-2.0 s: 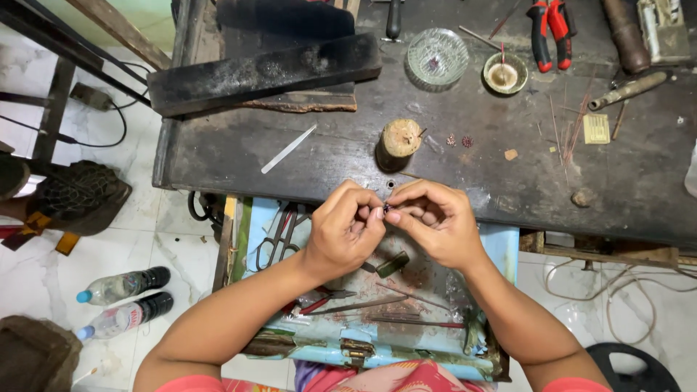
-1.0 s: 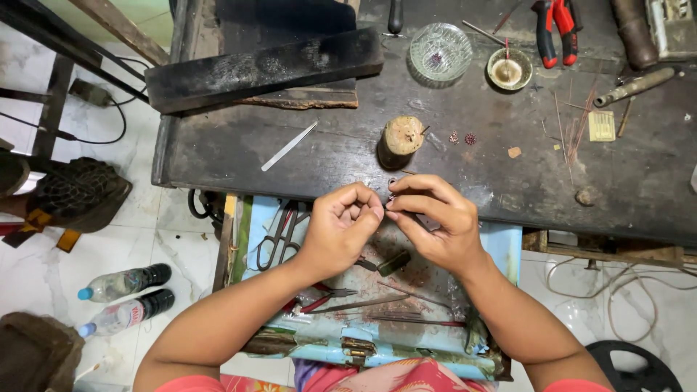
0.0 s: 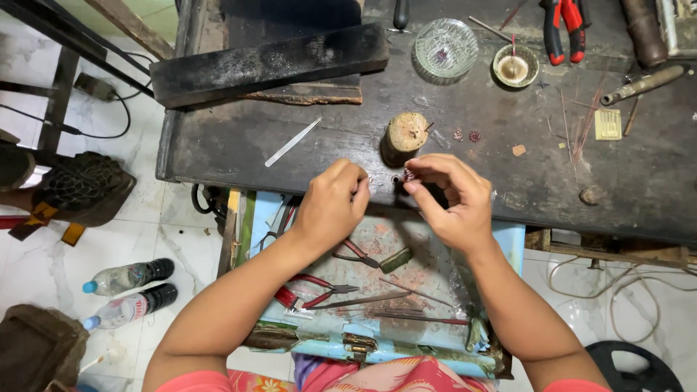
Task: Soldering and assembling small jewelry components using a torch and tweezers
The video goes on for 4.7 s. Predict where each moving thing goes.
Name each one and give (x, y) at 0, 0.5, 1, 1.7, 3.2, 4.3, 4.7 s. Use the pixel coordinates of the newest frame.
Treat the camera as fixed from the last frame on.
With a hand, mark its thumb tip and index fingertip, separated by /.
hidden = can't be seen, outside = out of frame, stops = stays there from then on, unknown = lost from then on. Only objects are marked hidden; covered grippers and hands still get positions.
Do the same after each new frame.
small red-stone jewelry piece: (408, 175) (397, 186) (391, 193) hidden (392, 184) (396, 197) (394, 197)
left hand: (364, 184)/(365, 182) (378, 188)/(380, 182) (382, 195)/(384, 193) (361, 195)/(360, 203) (371, 188)/(373, 188) (388, 200)/(392, 194) (387, 199)/(388, 193)
right hand: (409, 180)/(411, 166) (397, 189)/(403, 180) (394, 195)/(398, 187) (394, 203)/(393, 195) (395, 189)/(395, 177) (400, 205)/(408, 183) (404, 194)/(418, 179)

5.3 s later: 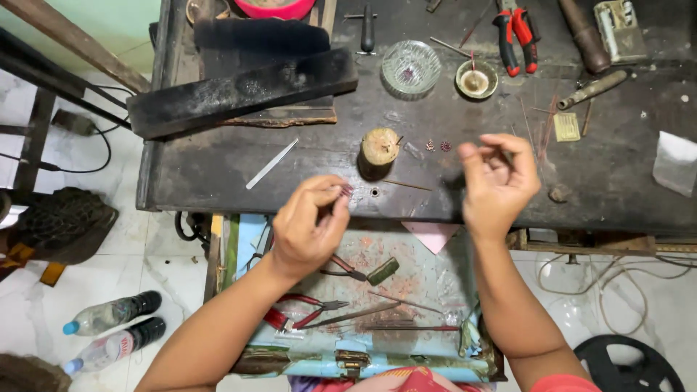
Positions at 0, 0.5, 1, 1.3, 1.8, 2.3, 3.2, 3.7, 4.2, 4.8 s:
small red-stone jewelry piece: (345, 191) (315, 157) (329, 167) (331, 168) (333, 168) (334, 168) (335, 171) (336, 170) (340, 181) (363, 210)
left hand: (344, 195)/(339, 194) (317, 161)/(308, 151) (334, 169)/(327, 161) (335, 170)/(329, 163) (336, 172)/(331, 163) (336, 172)/(331, 165) (337, 173)/(334, 165) (337, 173)/(334, 164) (345, 186)/(338, 169) (365, 221)/(362, 199)
right hand: (467, 142)/(483, 141) (449, 153)/(453, 144) (434, 152)/(437, 148) (443, 143)/(444, 141) (452, 155)/(449, 151) (427, 199)/(435, 172) (433, 208)/(440, 189) (432, 210)/(432, 201) (424, 206)/(423, 203) (383, 212)/(379, 213)

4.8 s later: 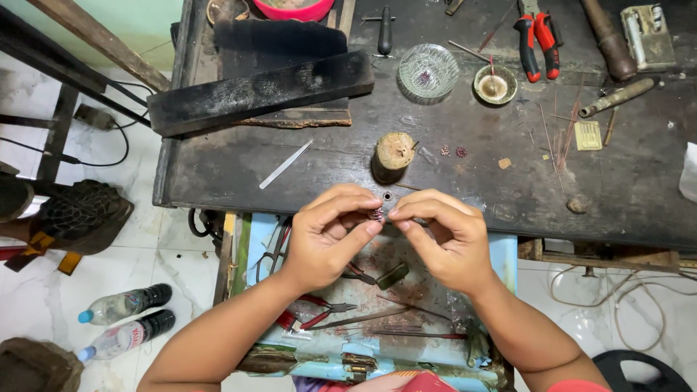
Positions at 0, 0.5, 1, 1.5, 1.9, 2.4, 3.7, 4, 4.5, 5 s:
right hand: (398, 217)/(394, 218) (396, 219)/(401, 208) stops

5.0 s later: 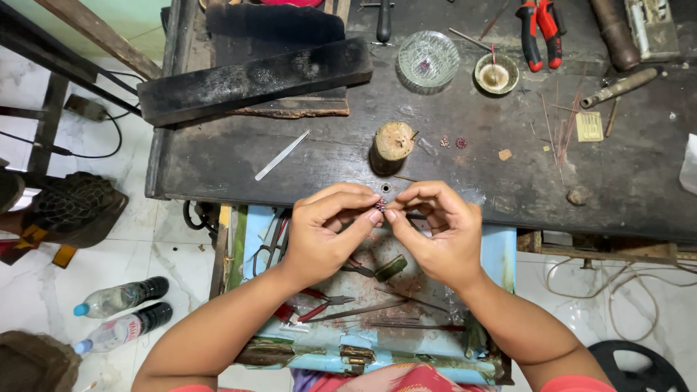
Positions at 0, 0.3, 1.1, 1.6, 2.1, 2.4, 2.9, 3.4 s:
small red-stone jewelry piece: (380, 204) (380, 203) (368, 190) (359, 182) (375, 209) stops
left hand: (377, 213)/(377, 201) (377, 211)/(376, 206) (367, 199)/(365, 195) (360, 191)/(355, 184) (376, 213)/(371, 208) stops
right hand: (389, 210)/(400, 198) (389, 211)/(399, 199) (429, 174)/(440, 164) (393, 191)/(404, 180) (385, 217)/(399, 210) stops

